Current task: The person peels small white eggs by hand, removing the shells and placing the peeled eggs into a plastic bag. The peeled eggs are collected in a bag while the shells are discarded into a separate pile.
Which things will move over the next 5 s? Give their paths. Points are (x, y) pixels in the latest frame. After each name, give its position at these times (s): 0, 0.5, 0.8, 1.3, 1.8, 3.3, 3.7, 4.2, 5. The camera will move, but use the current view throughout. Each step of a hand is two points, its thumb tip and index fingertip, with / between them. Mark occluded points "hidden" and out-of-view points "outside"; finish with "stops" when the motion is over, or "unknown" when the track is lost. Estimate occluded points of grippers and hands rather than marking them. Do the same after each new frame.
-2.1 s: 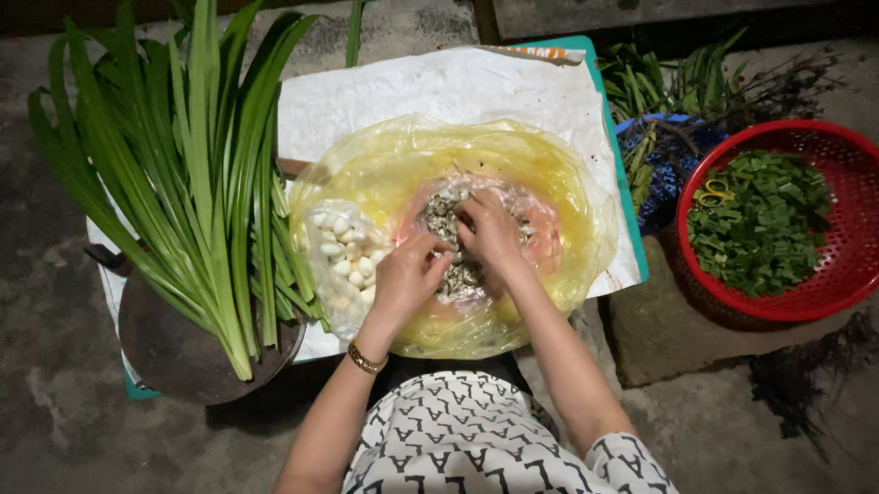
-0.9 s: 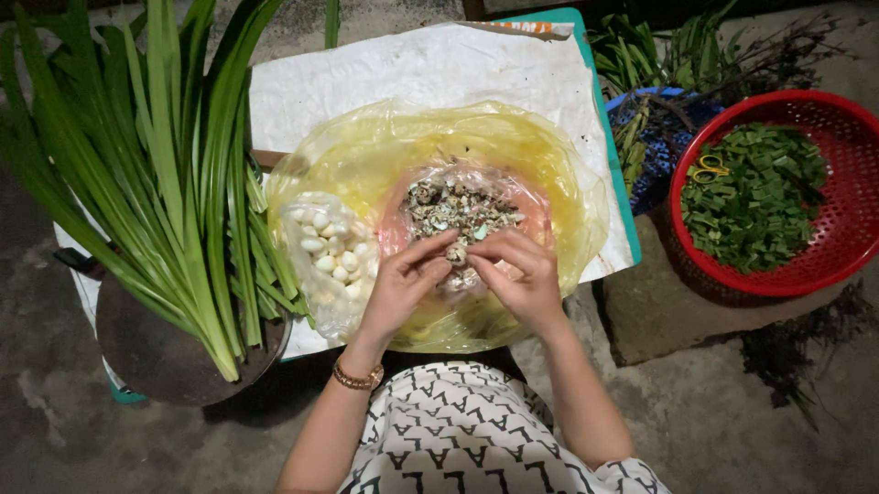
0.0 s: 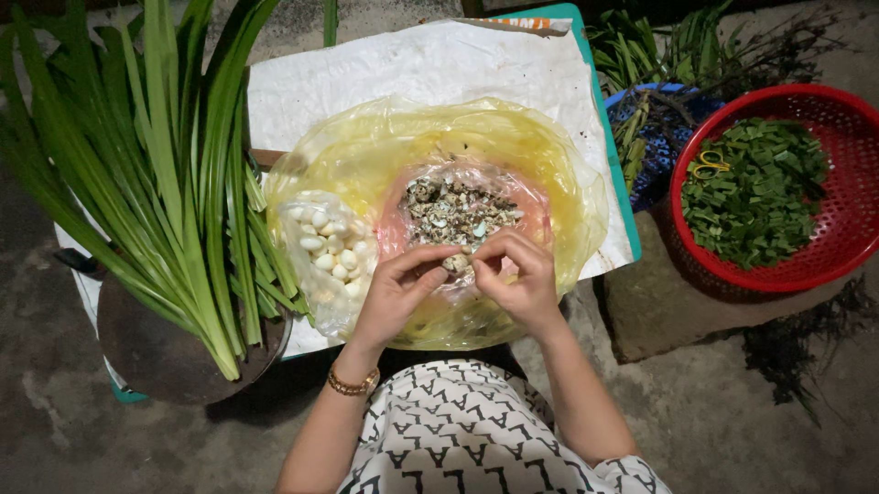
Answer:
left hand: (445, 274)/(455, 250) (440, 273)/(445, 253) (444, 276)/(448, 258) (448, 279)/(453, 258) (446, 277)/(450, 254) (452, 281)/(451, 248) (450, 282)/(444, 265) (454, 284)/(446, 270) (456, 284)/(452, 245)

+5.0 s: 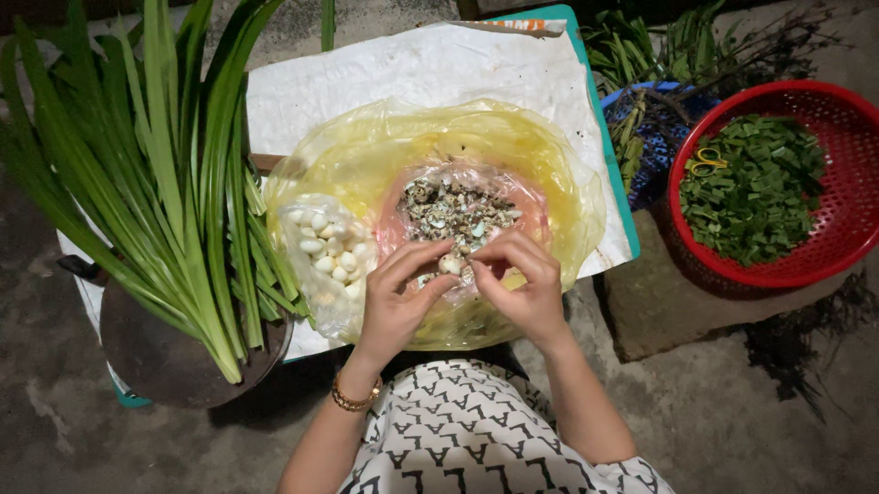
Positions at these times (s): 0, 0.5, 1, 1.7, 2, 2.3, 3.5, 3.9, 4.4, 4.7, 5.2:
left hand: (456, 284)/(451, 245) (457, 282)/(447, 255) (461, 289)/(457, 260) (455, 285)/(456, 253) (445, 285)/(455, 257) (446, 286)/(459, 260) (454, 286)/(454, 253) (457, 289)/(460, 254) (442, 279)/(452, 249) (453, 283)/(445, 252) (448, 287)/(444, 262)
right hand: (479, 266)/(479, 259) (472, 274)/(470, 261) (479, 269)/(479, 266) (477, 272)/(477, 269) (469, 276)/(471, 268) (472, 274)/(471, 267) (472, 271)/(468, 262) (477, 269)/(476, 265) (480, 267)/(479, 264) (476, 272)/(471, 266) (466, 279)/(465, 273)

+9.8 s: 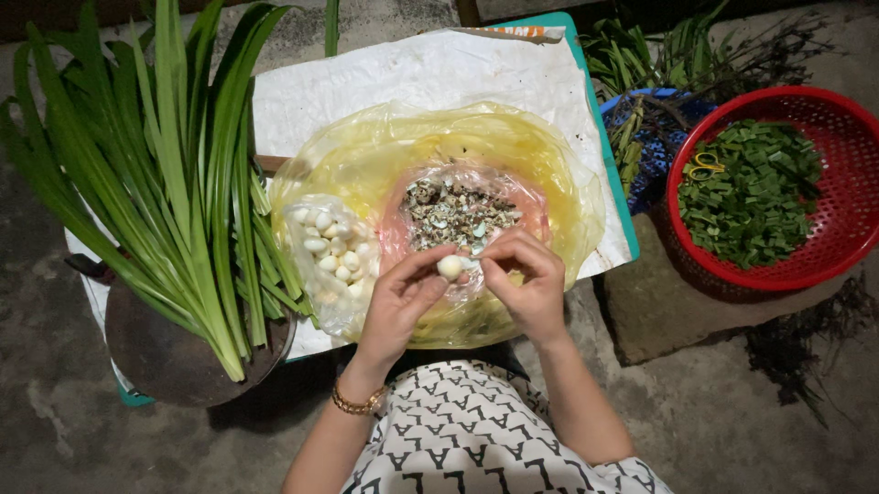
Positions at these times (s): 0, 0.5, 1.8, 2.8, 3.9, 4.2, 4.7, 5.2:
small quail egg: (450, 266) (438, 269) (445, 280) (449, 264) (430, 266) (434, 271) (447, 281) (440, 277)
left hand: (446, 284)/(453, 252) (445, 285)/(445, 252) (451, 286)/(445, 264) (450, 282)/(445, 249) (442, 284)/(432, 256) (448, 285)/(431, 258) (450, 290)/(442, 272) (453, 290)/(437, 264)
right hand: (485, 263)/(483, 259) (487, 261)/(487, 261) (462, 277)/(461, 270) (470, 275)/(468, 261) (488, 258)/(487, 260) (470, 274)/(466, 266) stops

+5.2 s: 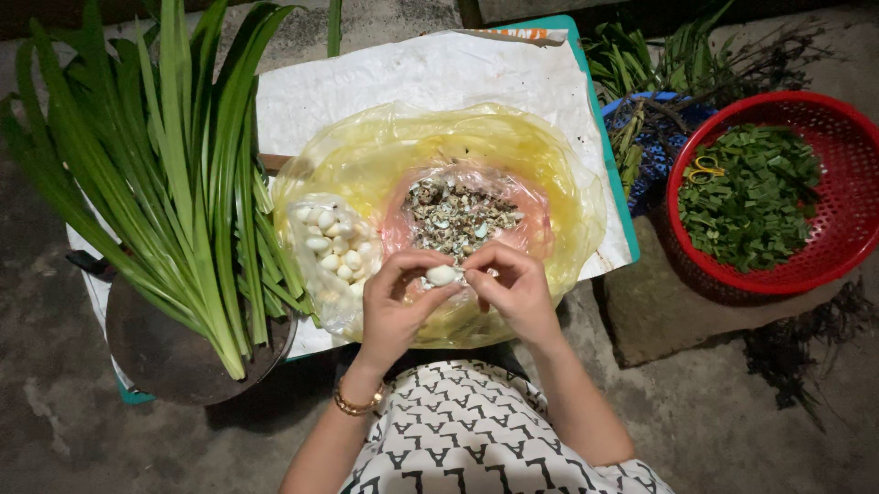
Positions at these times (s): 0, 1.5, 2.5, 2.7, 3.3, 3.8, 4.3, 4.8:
left hand: (454, 289)/(439, 263) (416, 280)/(413, 263) (458, 269)/(463, 235) (453, 259)/(454, 233) (447, 263)/(446, 241) (457, 268)/(450, 248) (455, 275)/(448, 252) (448, 268)/(455, 244)
right hand: (469, 274)/(466, 271) (419, 219)/(401, 192) (465, 239)/(460, 253) (477, 234)/(471, 238) (473, 254)/(468, 244) (473, 257)/(471, 249) (473, 263)/(480, 263) (481, 252)/(483, 245)

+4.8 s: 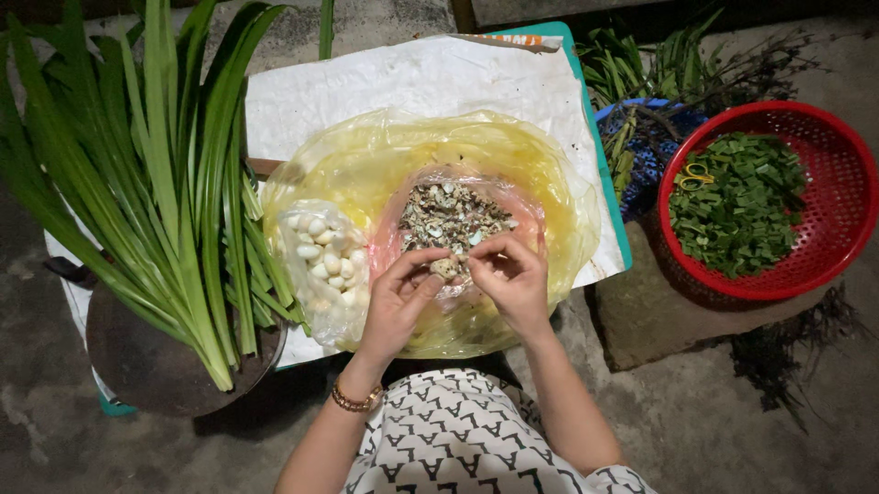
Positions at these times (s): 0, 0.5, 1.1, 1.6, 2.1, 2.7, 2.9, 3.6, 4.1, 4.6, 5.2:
right hand: (471, 262)/(474, 256) (463, 272)/(459, 257) (467, 264)/(461, 257) (461, 271)/(457, 258) (469, 269)/(465, 262) (463, 274)/(461, 266) (462, 273)/(459, 264) (472, 259)/(470, 257) (475, 262)/(472, 267) (465, 271)/(460, 261) (463, 271)/(460, 260)

